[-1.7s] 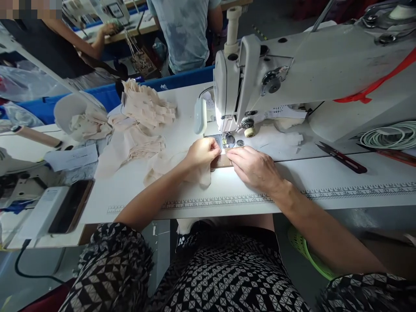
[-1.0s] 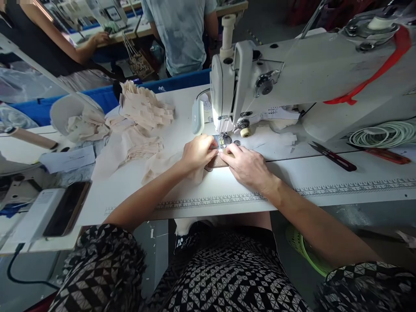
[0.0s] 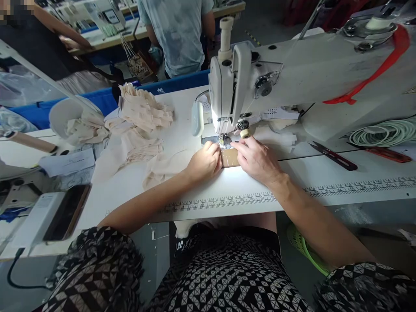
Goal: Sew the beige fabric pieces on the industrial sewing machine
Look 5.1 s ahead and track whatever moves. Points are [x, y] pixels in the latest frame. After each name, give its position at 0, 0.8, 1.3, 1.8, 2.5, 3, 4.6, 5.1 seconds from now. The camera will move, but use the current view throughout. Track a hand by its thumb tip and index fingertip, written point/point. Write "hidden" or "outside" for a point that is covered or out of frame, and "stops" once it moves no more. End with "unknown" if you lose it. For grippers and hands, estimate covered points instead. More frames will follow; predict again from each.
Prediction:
beige sheer fabric panel: [179, 165] [180, 163] [179, 161] [189, 170] [193, 243] [192, 225] [188, 226] [188, 226]
left hand: [221, 157]/[221, 157] [222, 155]/[222, 155] [221, 151]/[221, 153] [193, 144]/[192, 143] [154, 241]/[148, 247] [185, 227]/[186, 221] [185, 151]/[185, 153] [151, 140]/[151, 141]
right hand: [241, 150]/[230, 148] [236, 135]/[239, 148] [240, 134]/[240, 147] [205, 185]/[198, 162] [222, 226]/[222, 235] [230, 230]/[225, 229] unknown

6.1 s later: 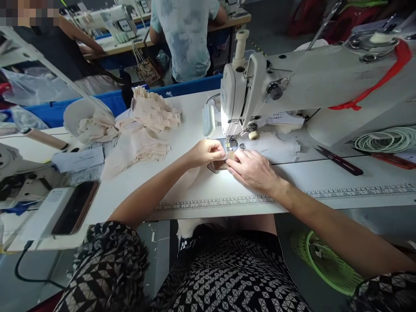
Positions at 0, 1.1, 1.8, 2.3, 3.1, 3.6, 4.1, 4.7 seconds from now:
small white mesh piece: [229, 162] [231, 161] [232, 162] [233, 154] [235, 148] [235, 145] [221, 153] [223, 163]
beige sheer fabric piece: [195, 175] [197, 173] [194, 167] [195, 161] [194, 157] [194, 153] [190, 162] [183, 176]
left hand: [224, 155]/[220, 158] [222, 157]/[219, 158] [222, 167]/[227, 163] [227, 158]/[227, 158] [227, 157]/[227, 158] [225, 153]/[227, 153] [204, 145]/[205, 151] [195, 155]/[195, 160]
right hand: [229, 166]/[232, 165] [230, 164]/[228, 162] [231, 163]/[228, 164] [242, 152]/[239, 157] [243, 137]/[243, 149] [246, 138]/[245, 147] unknown

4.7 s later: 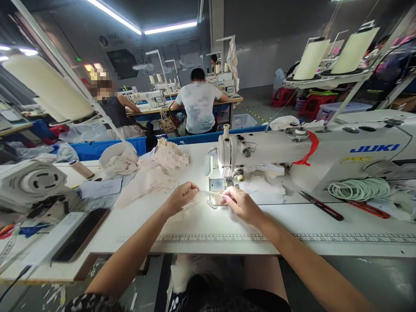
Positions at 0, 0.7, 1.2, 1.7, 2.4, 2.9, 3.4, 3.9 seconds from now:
small white mesh piece: [220, 198] [220, 198] [221, 199] [217, 198] [226, 196] [226, 195] [227, 195] [229, 186]
beige sheer fabric piece: [185, 208] [173, 207] [175, 208] [167, 197] stops
beige sheer fabric piece: hidden [147, 183] [164, 195] [186, 212] [196, 212] [197, 211] [195, 207] [193, 199]
left hand: [198, 190]/[197, 194] [171, 178]/[174, 180] unknown
right hand: [224, 196]/[222, 201] [230, 194]/[235, 203] [235, 200]/[226, 198] [226, 205]/[218, 204] [234, 201]/[226, 199] [232, 200]/[223, 196] [230, 199]/[225, 198] [243, 191]/[233, 187]

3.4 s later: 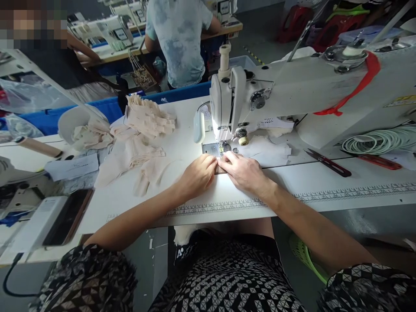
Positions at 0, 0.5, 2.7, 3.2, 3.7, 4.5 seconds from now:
small white mesh piece: [224, 162] [225, 151] [193, 185] [195, 239] hidden hidden
beige sheer fabric piece: [153, 175] [153, 175] [165, 196] [138, 250] [182, 234] hidden
beige sheer fabric piece: [188, 179] [185, 171] [203, 196] [222, 236] [200, 231] [200, 231]
left hand: [213, 167]/[218, 166] [217, 167]/[217, 166] [190, 165]/[186, 167] unknown
right hand: [228, 166]/[221, 165] [242, 156]/[230, 151] [197, 224]/[189, 197] [230, 222]/[225, 230] [240, 241]/[233, 239] [269, 145]/[267, 144]

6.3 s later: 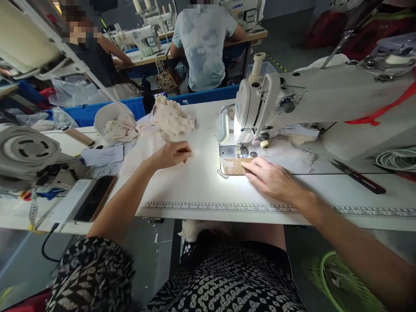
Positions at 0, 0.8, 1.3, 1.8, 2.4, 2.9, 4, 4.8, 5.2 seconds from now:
small white mesh piece: [242, 166] [239, 167] [239, 166] [243, 165] [243, 157] [245, 155] [239, 155] [227, 170] [231, 169]
beige sheer fabric piece: [172, 168] [206, 174] [206, 173] [206, 167] [205, 163] [205, 162] [201, 162] [184, 186] [180, 180]
left hand: [191, 154]/[187, 157] [228, 161]/[226, 163] [230, 161]/[227, 163] [233, 165]/[237, 165] [236, 166]/[236, 164] [238, 165]/[237, 165] [229, 152]/[228, 151] [194, 163]/[192, 165] [171, 149]/[175, 148]
right hand: [251, 173]/[244, 165] [238, 171]/[236, 169] [242, 169]/[237, 166] [238, 169]/[238, 170] [253, 159]/[248, 161] [253, 153]/[248, 157] [252, 153]/[248, 154] [235, 161]/[230, 163] [240, 160]/[238, 163]

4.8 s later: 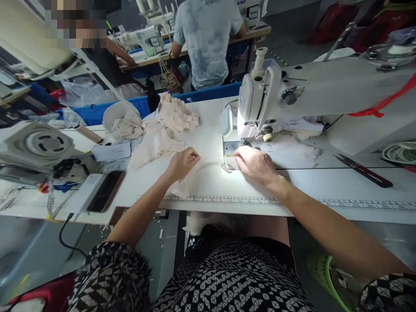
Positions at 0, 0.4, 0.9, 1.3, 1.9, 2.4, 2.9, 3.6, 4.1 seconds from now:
small white mesh piece: [230, 165] [235, 164] [234, 163] [234, 163] [242, 160] [243, 159] [244, 157] [246, 152] [247, 151]
beige sheer fabric piece: [188, 179] [185, 174] [184, 173] [182, 173] [183, 161] stops
beige sheer fabric piece: hidden [155, 149] [175, 159] [193, 168] [212, 174] [212, 173] [210, 169] [206, 165] [205, 164]
left hand: [198, 158]/[196, 160] [176, 145]/[180, 144] unknown

